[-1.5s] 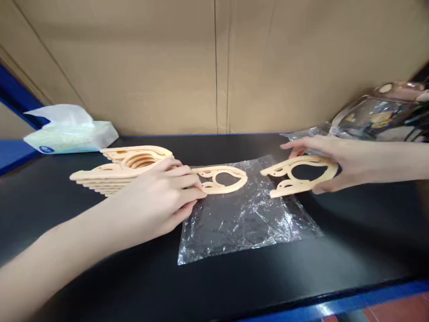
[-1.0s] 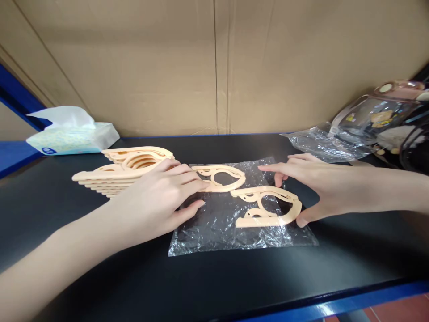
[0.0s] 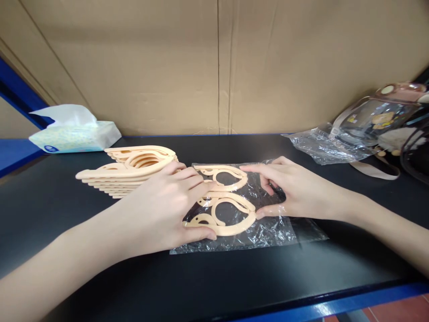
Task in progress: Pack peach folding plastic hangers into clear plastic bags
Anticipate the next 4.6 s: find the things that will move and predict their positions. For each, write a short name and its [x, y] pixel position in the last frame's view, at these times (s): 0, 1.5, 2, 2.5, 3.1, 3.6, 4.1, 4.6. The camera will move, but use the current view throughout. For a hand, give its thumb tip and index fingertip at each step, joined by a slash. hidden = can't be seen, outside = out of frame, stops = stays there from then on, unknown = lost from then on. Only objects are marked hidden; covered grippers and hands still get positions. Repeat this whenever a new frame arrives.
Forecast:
clear plastic bag: [243, 210] [247, 215] [247, 215] [250, 213] [250, 214] [272, 227] [266, 229] [265, 226]
peach folding hanger: [221, 178] [222, 181] [222, 181] [224, 180] [225, 179] [233, 193] [232, 194] hidden
peach folding hanger: [221, 214] [222, 219] [224, 219] [226, 219] [226, 220] [248, 234] stops
peach folding hanger: [131, 162] hidden [234, 204] [256, 193] [277, 183] [254, 190] [244, 190] [235, 192]
right hand: [251, 219]/[236, 172] [261, 172]/[253, 153] [248, 228]/[227, 180] unknown

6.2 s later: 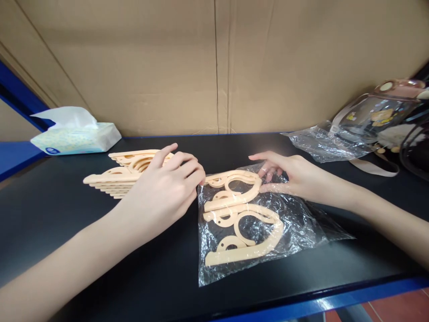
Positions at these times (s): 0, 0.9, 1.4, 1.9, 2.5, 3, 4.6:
clear plastic bag: [260, 225] [259, 224] [257, 223] [257, 222] [257, 222] [257, 222] [255, 210]
peach folding hanger: [243, 235] [239, 235] [238, 234] [238, 234] [238, 234] [238, 234] [237, 221]
peach folding hanger: [232, 190] [230, 188] [228, 189] [228, 188] [230, 190] hidden [227, 182]
peach folding hanger: [132, 165] [132, 165] [132, 165] [157, 164] [194, 162] [230, 193] hidden
left hand: [197, 179]/[199, 183] [210, 197]/[209, 200] [169, 172]/[173, 133] unknown
right hand: [255, 190]/[245, 162] [255, 192]/[243, 163] [250, 201]/[243, 163] [249, 198]/[243, 163] [265, 164]/[257, 152] [255, 190]/[245, 165] unknown

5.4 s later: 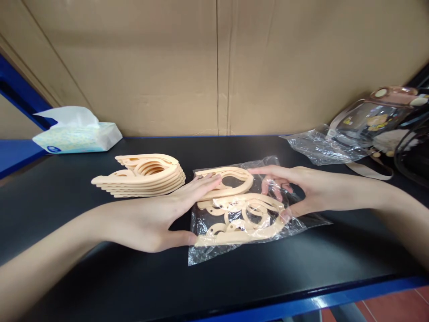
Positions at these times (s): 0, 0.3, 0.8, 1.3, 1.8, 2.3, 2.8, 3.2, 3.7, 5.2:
peach folding hanger: hidden [241, 222] [234, 222] [231, 221] [227, 225] stops
peach folding hanger: [139, 170] [139, 170] [139, 170] [139, 170] [139, 170] [141, 168] [159, 161] [234, 196] [261, 161] [275, 160]
left hand: [194, 234]/[219, 179] [195, 234]/[220, 178] [191, 235]/[219, 181] [189, 234]/[222, 183] [181, 217]/[222, 181] [155, 173]/[153, 139] [159, 175]/[165, 146] [226, 214]/[235, 166] [227, 220]/[220, 149] [222, 239]/[228, 172]

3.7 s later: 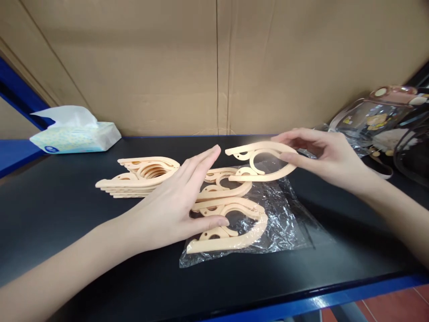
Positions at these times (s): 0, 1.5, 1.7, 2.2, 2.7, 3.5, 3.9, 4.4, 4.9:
peach folding hanger: [223, 184] [225, 183] [225, 183] [225, 183] [223, 180] [223, 172] stops
peach folding hanger: [263, 161] [276, 160] [306, 165] [283, 179] [251, 187] [235, 193] [229, 193] [225, 193] [224, 193]
left hand: [229, 220]/[221, 149] [224, 239]/[229, 172] [219, 237]/[220, 171] [212, 238]/[220, 171] [214, 227]/[221, 170] [220, 217]/[222, 172] [219, 219]/[224, 174] [224, 208]/[224, 176] [223, 209]/[226, 175]
right hand: [274, 157]/[268, 145] [277, 176]/[268, 137] [309, 172]/[288, 141] [288, 191]/[267, 153] [272, 203]/[250, 157] [259, 207]/[240, 160] [255, 199]/[242, 161] [257, 192]/[243, 159] [251, 195]/[241, 161]

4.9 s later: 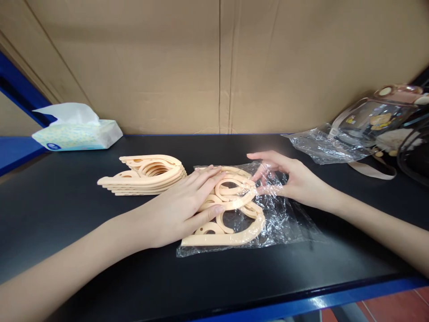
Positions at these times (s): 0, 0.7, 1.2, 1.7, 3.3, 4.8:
clear plastic bag: [247, 208] [255, 210] [247, 212] [242, 200] [231, 143] [239, 145]
clear plastic bag: [324, 145] [324, 145] [324, 145] [324, 145] [321, 160] [272, 226]
peach folding hanger: [226, 171] [224, 171] [216, 172] [226, 169] hidden [226, 134]
peach folding hanger: [225, 226] [242, 226] [248, 224] hidden hidden [226, 152]
peach folding hanger: [226, 191] [238, 188] [234, 185] [231, 182] hidden [226, 140]
left hand: [225, 207]/[227, 174] [266, 224]/[264, 187] [270, 234]/[275, 166] [262, 219]/[269, 229] [241, 155]/[246, 139] [210, 277]/[211, 182]
right hand: [253, 194]/[243, 159] [269, 169]/[261, 146] [261, 184]/[248, 140] [249, 189]/[234, 161] [291, 146]/[297, 162] [284, 198]/[311, 204]

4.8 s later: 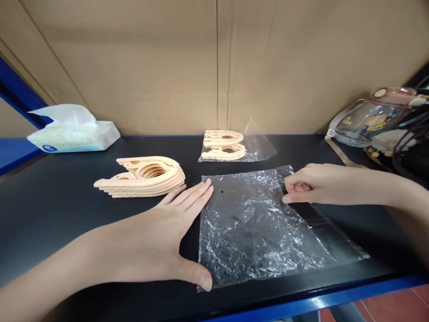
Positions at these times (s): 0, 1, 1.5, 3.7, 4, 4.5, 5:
clear plastic bag: [268, 228] [258, 222] [252, 221] [247, 218] [246, 224] stops
peach folding hanger: [140, 172] [140, 172] [140, 172] [142, 171] [151, 167] [226, 189] [229, 190]
left hand: [208, 281]/[209, 184] [200, 270]/[215, 185] [192, 259]/[211, 181] [145, 178]/[152, 148] [149, 173]/[158, 145] [220, 209]/[231, 168] [223, 213]/[227, 168]
right hand: [281, 200]/[308, 205] [274, 247]/[234, 194] [281, 231]/[243, 178] [267, 158]/[287, 171] [275, 155]/[297, 175] [253, 186]/[254, 168] [256, 188]/[253, 171]

